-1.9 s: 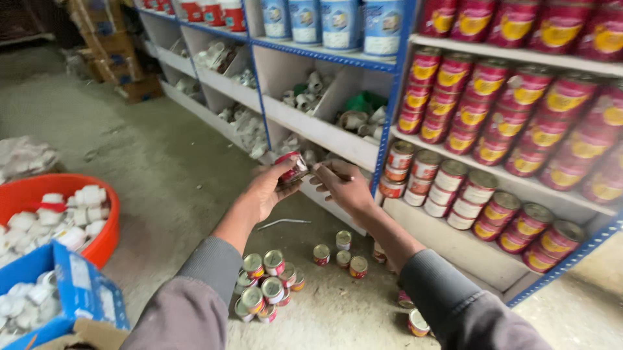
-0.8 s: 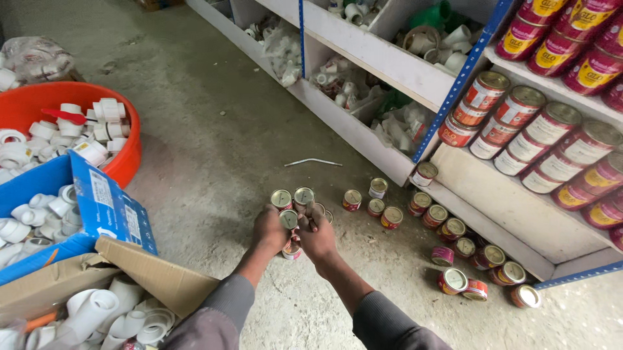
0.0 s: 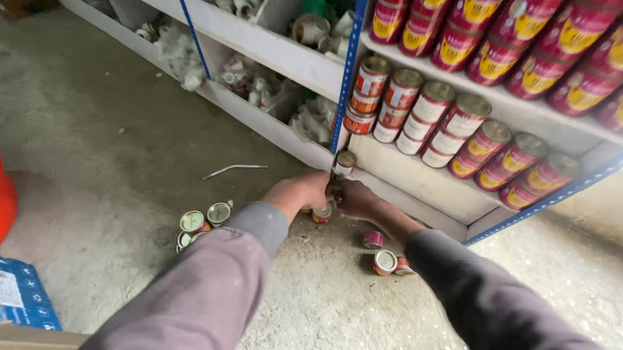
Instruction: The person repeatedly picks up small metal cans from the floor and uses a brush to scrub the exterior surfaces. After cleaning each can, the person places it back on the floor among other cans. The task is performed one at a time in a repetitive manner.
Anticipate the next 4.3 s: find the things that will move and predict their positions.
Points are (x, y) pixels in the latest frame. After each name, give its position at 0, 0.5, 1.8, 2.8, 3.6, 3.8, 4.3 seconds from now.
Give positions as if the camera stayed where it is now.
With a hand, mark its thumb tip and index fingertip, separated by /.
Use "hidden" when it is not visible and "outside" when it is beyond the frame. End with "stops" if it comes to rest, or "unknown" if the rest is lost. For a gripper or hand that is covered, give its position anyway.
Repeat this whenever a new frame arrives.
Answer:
red-handled paint brush: (290, 212) (322, 200) (379, 72) (345, 88) (379, 59) (383, 59) (390, 56)
small red and yellow metal can: (321, 213) hidden (291, 120) (299, 118) (296, 100) (299, 105) (303, 101)
left hand: (321, 203)/(324, 186) (291, 224)/(293, 220) (298, 136)/(299, 100) (300, 119)/(310, 98) (305, 119)/(295, 82) (311, 124)/(295, 80) (314, 124)/(299, 79)
right hand: (333, 193)/(327, 184) (320, 217)/(321, 216) (346, 61)/(349, 105) (324, 91)/(340, 124) (375, 29)/(357, 63) (352, 30)/(340, 71) (387, 32)/(359, 57)

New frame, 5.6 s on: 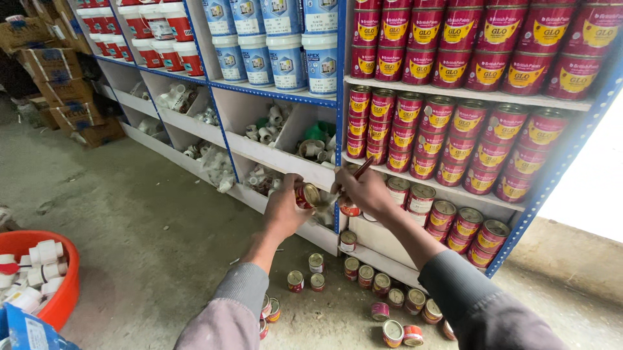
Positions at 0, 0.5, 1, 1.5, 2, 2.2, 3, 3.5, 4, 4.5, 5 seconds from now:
red-handled paint brush: (346, 186) (347, 183) (350, 173) (346, 186) (341, 165) (337, 182) (340, 168) (334, 188) (318, 202) (275, 275) (269, 320)
small red and yellow metal can: (307, 195) (307, 196) (304, 192) (297, 181) (297, 179) (291, 180) (292, 179) (289, 184) (287, 189) (259, 275) (257, 309)
left hand: (314, 210)/(303, 183) (318, 209)/(303, 184) (315, 207)/(302, 184) (302, 176)/(294, 176) (285, 169)/(296, 176) (297, 169)/(293, 176) (295, 167)/(297, 182) (276, 169)/(285, 184) (300, 192)/(288, 180) (263, 295)/(258, 260) (257, 324)/(249, 300)
right hand: (337, 176)/(335, 193) (344, 173)/(336, 190) (335, 164)/(328, 182) (343, 168)/(333, 184) (346, 150)/(333, 166) (336, 166)/(327, 181) (341, 152)/(330, 166) (328, 164)/(319, 183) (311, 183)/(308, 201) (272, 267)/(277, 278) (262, 315)/(268, 326)

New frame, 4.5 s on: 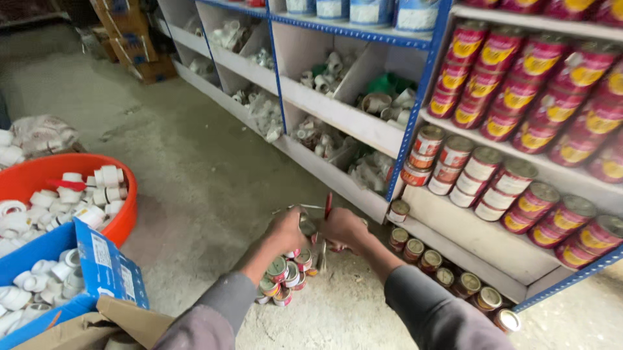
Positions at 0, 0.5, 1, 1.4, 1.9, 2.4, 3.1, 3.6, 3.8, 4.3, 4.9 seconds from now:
red-handled paint brush: (325, 231) (311, 273) (349, 235) (387, 262) (431, 293) (415, 197) (447, 143) (424, 153) (437, 149) (420, 161) (425, 154)
small red and yellow metal can: (307, 228) (301, 260) (299, 262) (298, 264) (298, 264) hidden hidden hidden hidden hidden hidden
small crimson metal can with yellow label: (439, 310) (439, 310) (439, 310) (439, 310) (429, 313) (400, 195) (380, 166) (378, 165) (381, 161) (379, 166) (382, 167)
left hand: (310, 249)/(307, 213) (300, 275)/(294, 250) (344, 237)/(350, 212) (398, 288)/(401, 256) (399, 301)/(402, 266) (393, 216)/(389, 208) (381, 179)/(378, 155) (379, 180)/(381, 157) (383, 177)/(380, 153) stops
right hand: (323, 223)/(327, 235) (305, 266)/(310, 278) (342, 233)/(349, 245) (413, 270)/(417, 277) (437, 315)/(424, 293) (400, 190)/(404, 195) (423, 136)/(420, 165) (413, 136)/(403, 162) (443, 127)/(415, 145) (405, 144)/(404, 170) (419, 133)/(405, 157)

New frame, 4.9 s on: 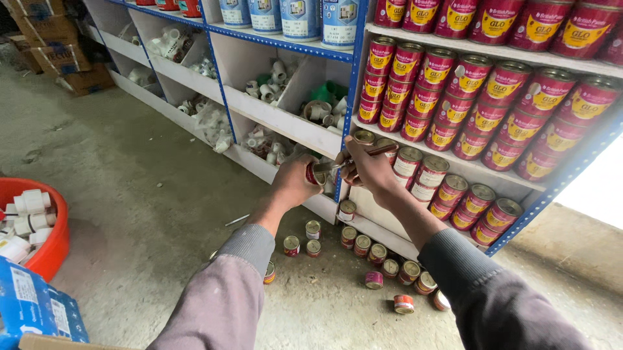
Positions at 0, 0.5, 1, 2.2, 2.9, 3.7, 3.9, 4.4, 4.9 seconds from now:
red-handled paint brush: (352, 159) (351, 165) (351, 163) (353, 161) (356, 161) (360, 149) (355, 164) (367, 154) (361, 155)
left hand: (321, 183)/(319, 163) (320, 188)/(316, 167) (324, 188)/(318, 166) (326, 185)/(319, 164) (328, 182)/(320, 160) (326, 181)/(323, 158) (327, 184)/(323, 159) (329, 184)/(319, 146) (326, 178)/(313, 149)
right hand: (345, 140)/(335, 163) (342, 143)/(336, 168) (347, 141)/(338, 164) (350, 138)/(340, 162) (356, 140)/(342, 160) (356, 132)/(344, 152) (350, 152)/(344, 170) (359, 137)/(353, 157) (355, 137)/(346, 156)

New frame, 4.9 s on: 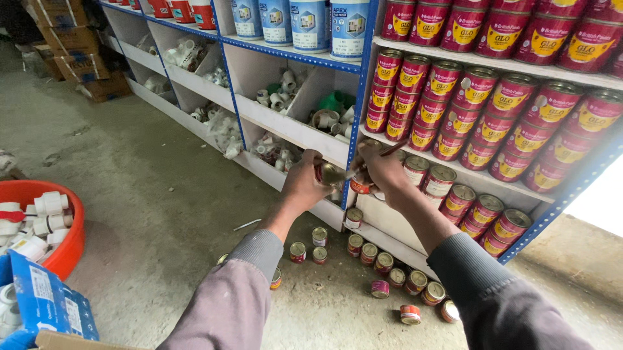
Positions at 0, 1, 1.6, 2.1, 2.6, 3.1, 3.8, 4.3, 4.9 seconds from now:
red-handled paint brush: (368, 163) (370, 165) (358, 157) (350, 167) (350, 152) (347, 161) (349, 158) (352, 171) (353, 168)
small crimson metal can with yellow label: (326, 173) (317, 163) (306, 160) (302, 155) (301, 159) (305, 163) (303, 162) stops
left hand: (333, 185)/(321, 157) (323, 155)/(321, 162) (304, 140)/(305, 148) (292, 140)/(301, 155) (293, 145)/(299, 161) (308, 146)/(305, 161) (305, 147)/(303, 161) (294, 144)/(299, 160) (295, 140)/(297, 157)
right hand: (363, 146)/(353, 164) (361, 150)/(356, 164) (358, 131)/(344, 148) (344, 145)/(334, 172) (352, 136)/(336, 153) (343, 144)/(330, 156) (345, 144)/(335, 156) (340, 153)/(333, 171) (338, 157)/(335, 170)

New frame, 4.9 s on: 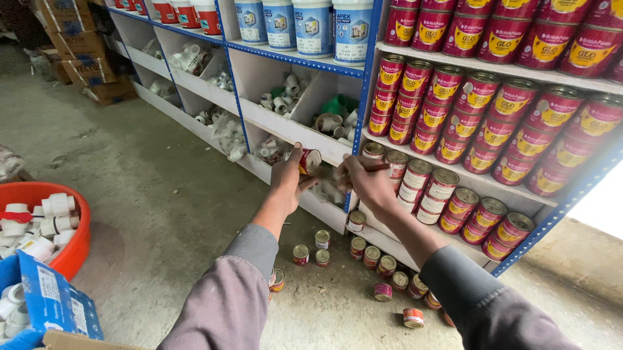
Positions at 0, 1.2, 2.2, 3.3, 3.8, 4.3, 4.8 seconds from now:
red-handled paint brush: (356, 171) (346, 184) (258, 247) (367, 232) (346, 231) (324, 248) (343, 191)
small crimson metal can with yellow label: (309, 161) (306, 170) (234, 253) (236, 259) stops
small red can with white and yellow label: (301, 255) (301, 255) (301, 255) (301, 255) (301, 255) (307, 257) (315, 205)
left hand: (299, 143)/(300, 160) (306, 153)/(304, 167) (232, 257)/(228, 244) (357, 245)/(352, 236) (316, 232)/(318, 231) (302, 261)/(302, 251) (321, 216)/(308, 201)
right hand: (341, 160)/(339, 173) (336, 171)/(335, 187) (241, 247)/(241, 247) (353, 238)/(351, 241) (335, 236)/(333, 235) (317, 251)/(311, 246) (333, 185)/(330, 190)

